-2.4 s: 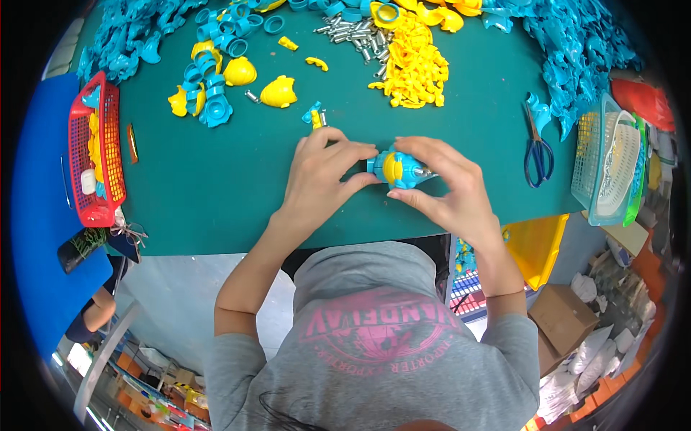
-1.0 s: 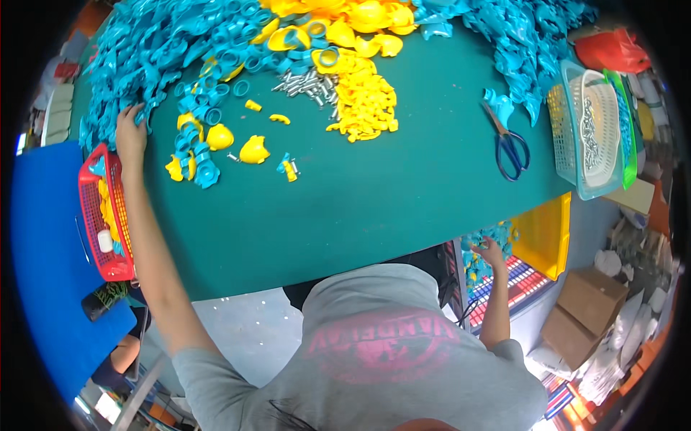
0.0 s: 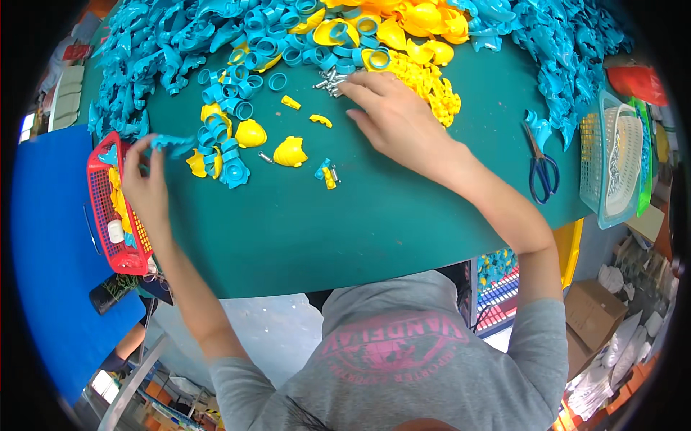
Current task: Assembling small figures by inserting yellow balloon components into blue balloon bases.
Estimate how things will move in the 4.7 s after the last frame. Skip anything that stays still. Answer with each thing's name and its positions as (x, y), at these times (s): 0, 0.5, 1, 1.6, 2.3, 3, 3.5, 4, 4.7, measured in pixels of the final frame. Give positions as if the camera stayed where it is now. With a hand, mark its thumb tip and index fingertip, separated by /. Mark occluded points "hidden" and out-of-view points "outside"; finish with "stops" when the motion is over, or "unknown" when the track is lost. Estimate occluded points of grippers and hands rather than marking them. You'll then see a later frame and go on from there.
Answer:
blue body half shell: (173, 144) (314, 213) (368, 212) (367, 208) (378, 213) (381, 214) (381, 217) (382, 222) (387, 221)
small yellow toothed strip: hidden hidden hidden (437, 107) (381, 191) (391, 197) (398, 219) (398, 228) (406, 227)
yellow belly shell: hidden hidden hidden hidden hidden (445, 53) (453, 102) (449, 150) (381, 200)
bunch of metal springs: (335, 83) (350, 107) (352, 118) stops
left hand: (158, 147)/(153, 139) (301, 211)/(293, 205) (349, 211)/(342, 201) (349, 203)/(342, 199) (365, 202)/(358, 198) (359, 228)/(346, 215) (350, 220)/(345, 215) (353, 215)/(348, 206) (357, 206)/(353, 200)
right hand: (357, 110)/(350, 92) (356, 138)/(338, 127) (432, 120)/(437, 112) (437, 113)/(438, 105) (399, 201)/(395, 194) (440, 71)/(448, 71) (472, 100)/(480, 99) (459, 150)/(463, 141) (400, 200)/(395, 196)

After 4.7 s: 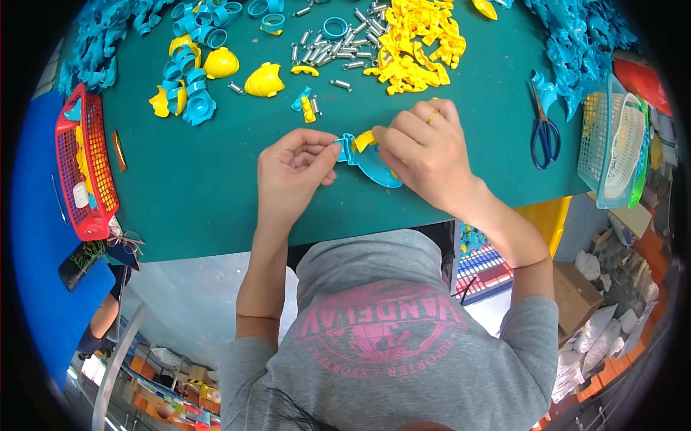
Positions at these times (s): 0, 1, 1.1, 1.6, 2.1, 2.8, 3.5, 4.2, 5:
blue body half shell: (373, 165) (343, 154) (346, 154) (360, 167) (371, 159) (319, 135) (307, 160) (333, 143) (356, 173)
small yellow toothed strip: (394, 175) (356, 140) (360, 144) (376, 154) (381, 146) (328, 113) (320, 136) (335, 120) hidden
yellow belly shell: (366, 140) (313, 145) (318, 145) (337, 152) (345, 148) (280, 125) (275, 156) (309, 160) (376, 172)
metal spring: hidden (349, 94) (356, 116) (360, 133) (375, 118) (304, 95) (292, 116) (307, 114) (382, 125)
blue body half shell: (544, 92) (544, 92) (544, 92) (544, 92) (544, 92) (540, 83) (399, 156) (376, 161) (417, 178)
left hand: (337, 146)/(334, 140) (297, 159)/(317, 124) (300, 154)/(322, 125) (321, 164)/(338, 132) (337, 169)/(340, 123) (265, 150)/(284, 105) (251, 190)/(276, 124) (321, 209)/(287, 123) (374, 221)/(360, 136)
right hand: (388, 143)/(383, 136) (363, 103)/(361, 90) (366, 121)/(362, 107) (375, 140)/(365, 130) (379, 129)/(367, 110) (540, 89)/(545, 80) (408, 151)/(411, 136) (381, 200)/(362, 154) (408, 247)/(404, 144)

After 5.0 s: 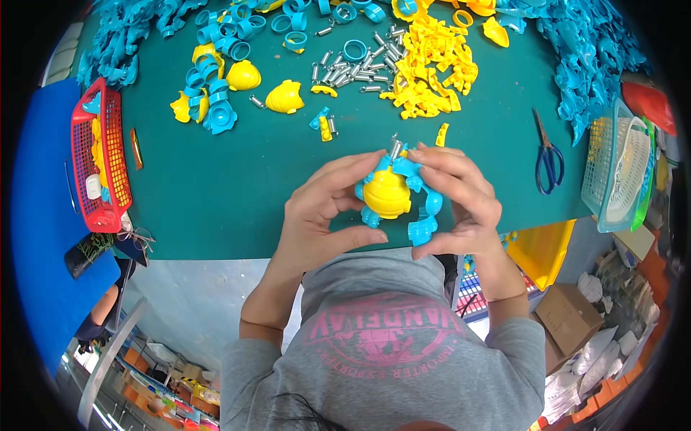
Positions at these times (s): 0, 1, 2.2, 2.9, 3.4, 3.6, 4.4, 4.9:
blue body half shell: (368, 194) (372, 191) (393, 162) (443, 148) (394, 161) (404, 166) hidden hidden
yellow belly shell: (387, 194) (395, 188) (360, 168) (445, 154) (382, 168) (394, 171) hidden hidden
metal spring: (395, 150) (406, 143) (389, 161) (483, 158) (408, 174) hidden hidden hidden
blue body half shell: (424, 201) (417, 198) (398, 171) (456, 170) (397, 177) (410, 179) hidden hidden
blue plastic ring: (355, 50) (355, 50) (355, 50) (382, 161) hidden hidden hidden hidden
blue body half shell: hidden hidden hidden hidden hidden hidden (203, 83) (364, 159)
left hand: (382, 239)/(374, 159) (385, 228)/(379, 148) (382, 171)/(378, 142) (383, 174)/(395, 127) (372, 181)/(372, 120) (335, 144)/(330, 107) (189, 103)/(180, 88) (350, 198)/(353, 195)
right hand: (412, 266)/(414, 170) (410, 225)/(414, 172) (376, 196)/(380, 134) (439, 182)/(456, 129) (393, 191)/(392, 147) (412, 204)/(413, 159) (520, 232)/(518, 232) (477, 84)/(479, 77)

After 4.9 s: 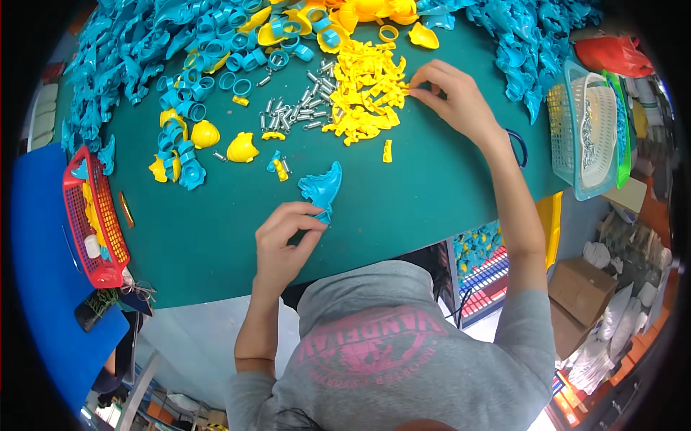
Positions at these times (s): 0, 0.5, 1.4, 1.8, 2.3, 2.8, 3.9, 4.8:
blue body half shell: (322, 189) (333, 186) (336, 191) (337, 206) (341, 199) (342, 197) (334, 193) (304, 196)
small yellow toothed strip: (404, 88) (406, 95) (337, 173) (357, 204) (360, 201) hidden (361, 202) (310, 180)
yellow belly shell: (423, 36) (423, 36) (423, 36) (418, 37) (327, 178) (328, 179) (332, 177) (281, 194)
left hand: (318, 226)/(318, 223) (326, 225)/(329, 224) (328, 226)/(332, 226) (298, 229)/(299, 217) (311, 191)/(305, 188) (312, 189)/(308, 187) (349, 222)/(350, 213) (279, 207)/(283, 172)
right hand: (417, 92)/(417, 84) (419, 105)/(420, 99) (364, 153)/(360, 145) (423, 38)/(432, 29) (348, 172)/(341, 167) (353, 174)/(344, 173) (357, 177)/(347, 173) (322, 78)/(321, 69)

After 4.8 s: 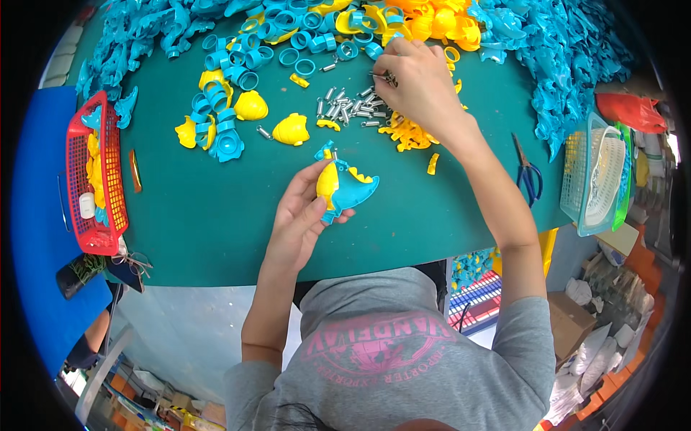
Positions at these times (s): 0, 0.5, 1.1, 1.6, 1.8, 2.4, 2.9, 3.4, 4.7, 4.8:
blue body half shell: (352, 191) (377, 203) (378, 209) (372, 191) (352, 178) (343, 185) (390, 199) (384, 213) (406, 203) (404, 207)
small yellow toothed strip: (361, 176) (390, 194) (390, 197) (386, 176) (364, 161) (353, 161) (390, 180) hidden (409, 206) (408, 211)
yellow belly shell: (327, 184) (355, 194) (361, 199) (352, 177) (331, 168) (318, 177) (382, 209) (409, 216) (374, 227) (370, 231)
metal spring: (378, 74) (380, 181) (380, 173) (366, 151) (341, 140) (324, 143) (369, 168) (402, 173) (390, 216) (389, 219)
blue body half shell: hidden hidden hidden hidden hidden (474, 167) (470, 179) (425, 226) (407, 215) (407, 219)
left hand: (324, 197)/(329, 162) (347, 206)/(354, 170) (346, 210)/(355, 176) (333, 190)/(343, 150) (311, 182)/(320, 146) (292, 207)/(302, 149) (367, 242)/(344, 172) (393, 252)/(382, 183) (392, 227)/(389, 203) (386, 230)/(384, 207)
right hand: (383, 79)/(384, 71) (388, 177)/(384, 173) (384, 181)/(376, 168) (437, 70)/(439, 50) (461, 25)/(477, 10) (485, 156)/(481, 154) (461, 208)/(471, 156) (415, 264)/(420, 193) (390, 243)/(396, 190) (391, 244)/(395, 202)

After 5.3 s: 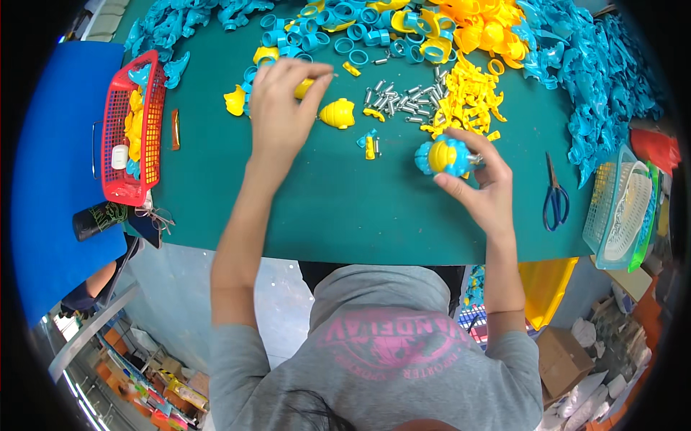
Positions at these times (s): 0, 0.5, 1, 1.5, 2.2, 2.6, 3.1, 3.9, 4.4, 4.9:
blue body half shell: (445, 149) (488, 166) (423, 192) (394, 197) hidden hidden hidden hidden hidden hidden
yellow belly shell: (442, 156) (492, 174) (418, 201) (384, 200) hidden hidden hidden hidden hidden hidden
metal spring: (474, 158) (520, 181) (450, 202) hidden hidden hidden hidden hidden hidden hidden
blue body half shell: (455, 167) (501, 186) (432, 211) (395, 210) hidden hidden hidden hidden hidden hidden
blue plastic ring: hidden (405, 173) (392, 198) hidden hidden hidden hidden hidden hidden hidden
pile of blue shells: (184, 19) (184, 19) (184, 19) (184, 19) (184, 19) (184, 19) outside (255, 40) (238, 50) (238, 50)
blue body half shell: hidden hidden hidden hidden hidden hidden hidden hidden (200, 67) (316, 141)
left hand: (329, 82)/(327, 75) (418, 188)/(414, 164) (397, 211)/(404, 164) (382, 215)/(394, 158) (163, 50)/(149, 39) (149, 69)/(130, 44) outside/(168, 5) (180, 3)/(192, 10) (205, 79)/(204, 66) (294, 133)/(295, 118)
right hand: (434, 181)/(450, 133) (485, 191)/(499, 153) (416, 223)/(430, 176) (396, 223)/(393, 183) (516, 291)/(524, 290) (618, 97)/(623, 86) outside outside (364, 32)/(358, 28) (448, 193)/(444, 186)

